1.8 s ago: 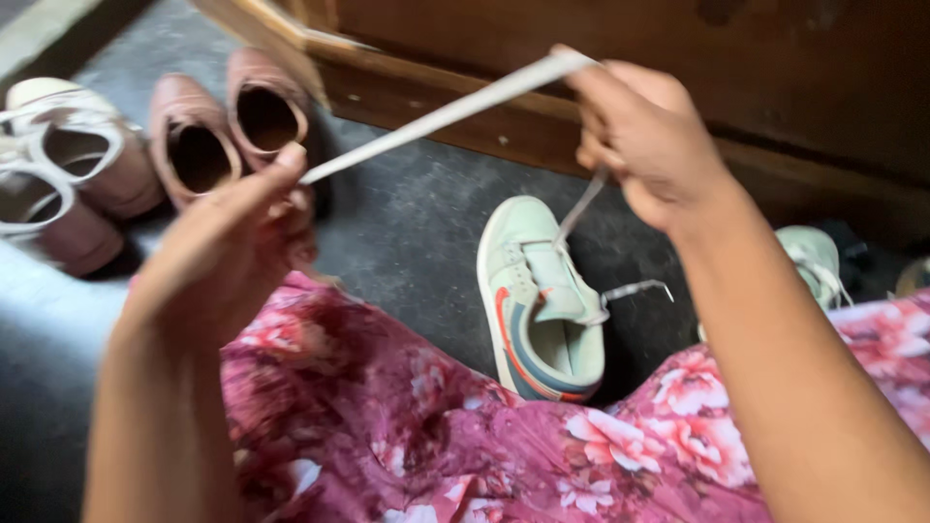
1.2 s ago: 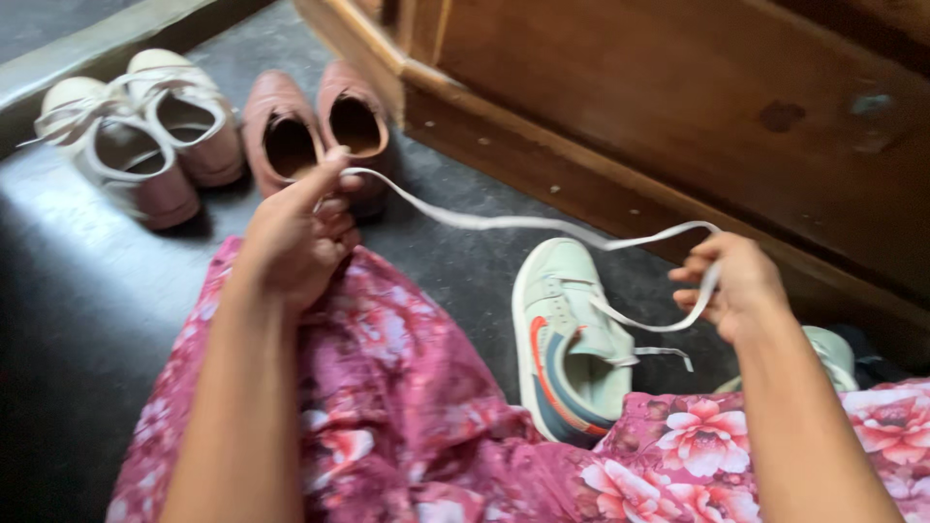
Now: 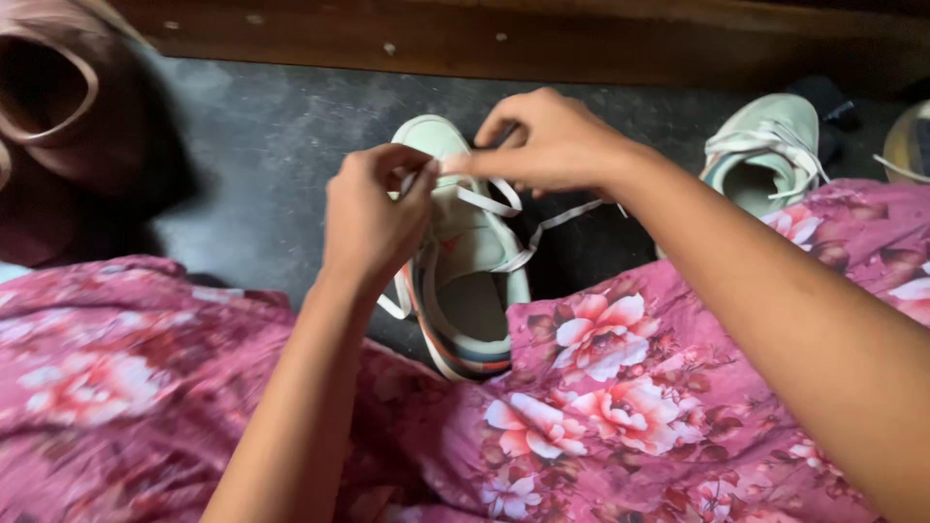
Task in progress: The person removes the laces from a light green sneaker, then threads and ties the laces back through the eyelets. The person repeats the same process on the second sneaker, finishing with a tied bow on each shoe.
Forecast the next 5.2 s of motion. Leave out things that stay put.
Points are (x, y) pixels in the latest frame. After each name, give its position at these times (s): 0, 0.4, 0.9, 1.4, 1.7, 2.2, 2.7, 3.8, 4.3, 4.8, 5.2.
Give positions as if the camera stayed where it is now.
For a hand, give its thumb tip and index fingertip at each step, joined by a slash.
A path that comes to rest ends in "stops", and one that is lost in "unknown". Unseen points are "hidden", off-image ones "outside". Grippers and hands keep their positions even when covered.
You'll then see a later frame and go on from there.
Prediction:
light green sneaker with orange swoosh: (462, 254) (462, 254) (462, 254) (471, 257) (481, 256) (480, 260) (472, 258) (469, 254) (464, 252) (483, 254) (484, 255)
white shoelace: (491, 200) (467, 184) (411, 202) (364, 167) (355, 177) (358, 181) (424, 177) (515, 201) (623, 91) (598, 134) (562, 186)
left hand: (430, 161)/(422, 157) (383, 129)/(382, 129) (363, 119)/(367, 119) (432, 195)/(431, 187) (452, 194)/(453, 189) (461, 197)/(464, 192) (437, 170)/(414, 146) (395, 173)/(389, 173) (405, 183)/(395, 185) (467, 211)/(428, 203) (460, 216)/(431, 203)
right hand: (469, 180)/(490, 154) (461, 171)/(463, 150) (453, 186)/(470, 165) (496, 198)/(483, 191) (503, 198)/(490, 190) (498, 198)/(487, 194) (503, 169)/(498, 179) (503, 172)/(497, 175) outside (622, 115)/(641, 105) (551, 158)/(545, 160)

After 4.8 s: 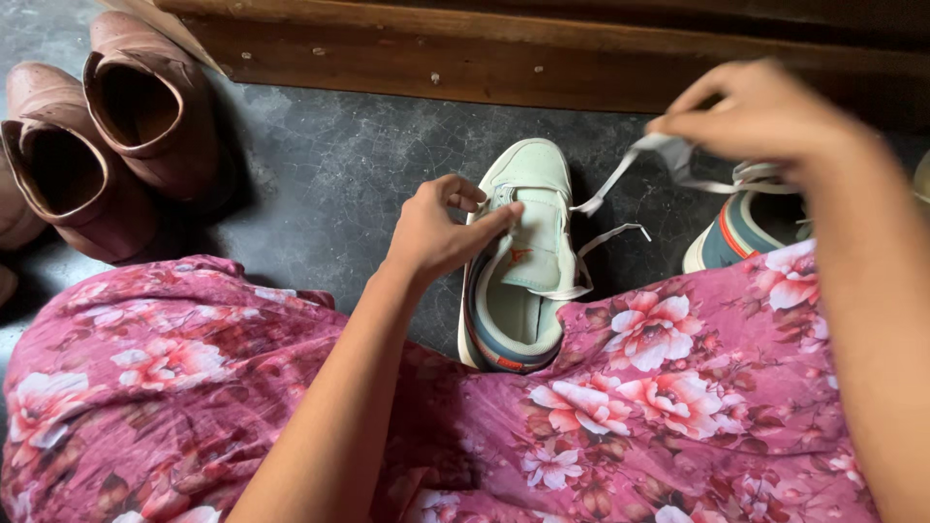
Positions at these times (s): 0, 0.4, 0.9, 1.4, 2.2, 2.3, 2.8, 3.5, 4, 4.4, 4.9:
white shoelace: (639, 150) (604, 196) (589, 220) (578, 217) (597, 208) (601, 198) (577, 217) (582, 250) (588, 239) (593, 240) (577, 265)
left hand: (515, 213)/(477, 206) (509, 217)/(480, 205) (565, 221)/(536, 225) (543, 227)/(527, 237) (532, 216)/(489, 196) (525, 227)/(485, 206) (516, 227)/(486, 200) (512, 227)/(485, 193) (513, 228)/(483, 190) (515, 230)/(487, 177) (505, 225)/(494, 191)
right hand: (665, 132)/(682, 124) (595, 169)/(588, 171) (582, 215)/(584, 217) (566, 239)/(585, 241) (595, 183)/(581, 174) (587, 164)/(586, 150) (519, 177)/(504, 167) (498, 187)/(485, 180) (512, 190)/(483, 185) (539, 198)/(500, 176) (520, 217)/(518, 205)

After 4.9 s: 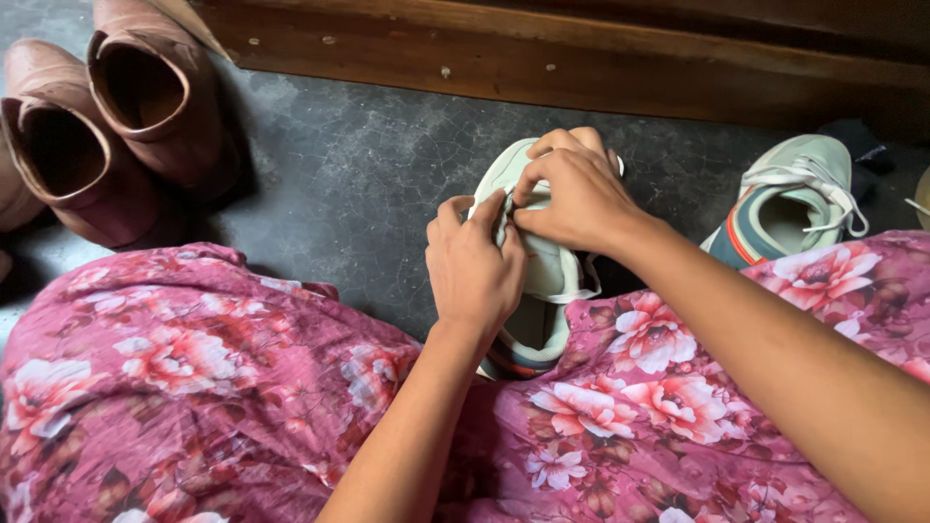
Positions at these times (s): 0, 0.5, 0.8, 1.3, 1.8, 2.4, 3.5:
white shoelace: (581, 269) (584, 263) (534, 241) (520, 241) (569, 206) (524, 202) (564, 326)
left hand: (510, 226)/(499, 191) (502, 228)/(496, 194) (499, 230)/(490, 190) (500, 232)/(489, 188) (503, 234)/(489, 192) (503, 237)/(487, 195) (501, 244)/(481, 190)
right hand: (525, 218)/(523, 205) (519, 216)/(519, 202) (561, 264)/(555, 260) (563, 262)/(538, 265) (609, 217)/(615, 209) (564, 204)/(558, 200) (659, 375)/(662, 399)

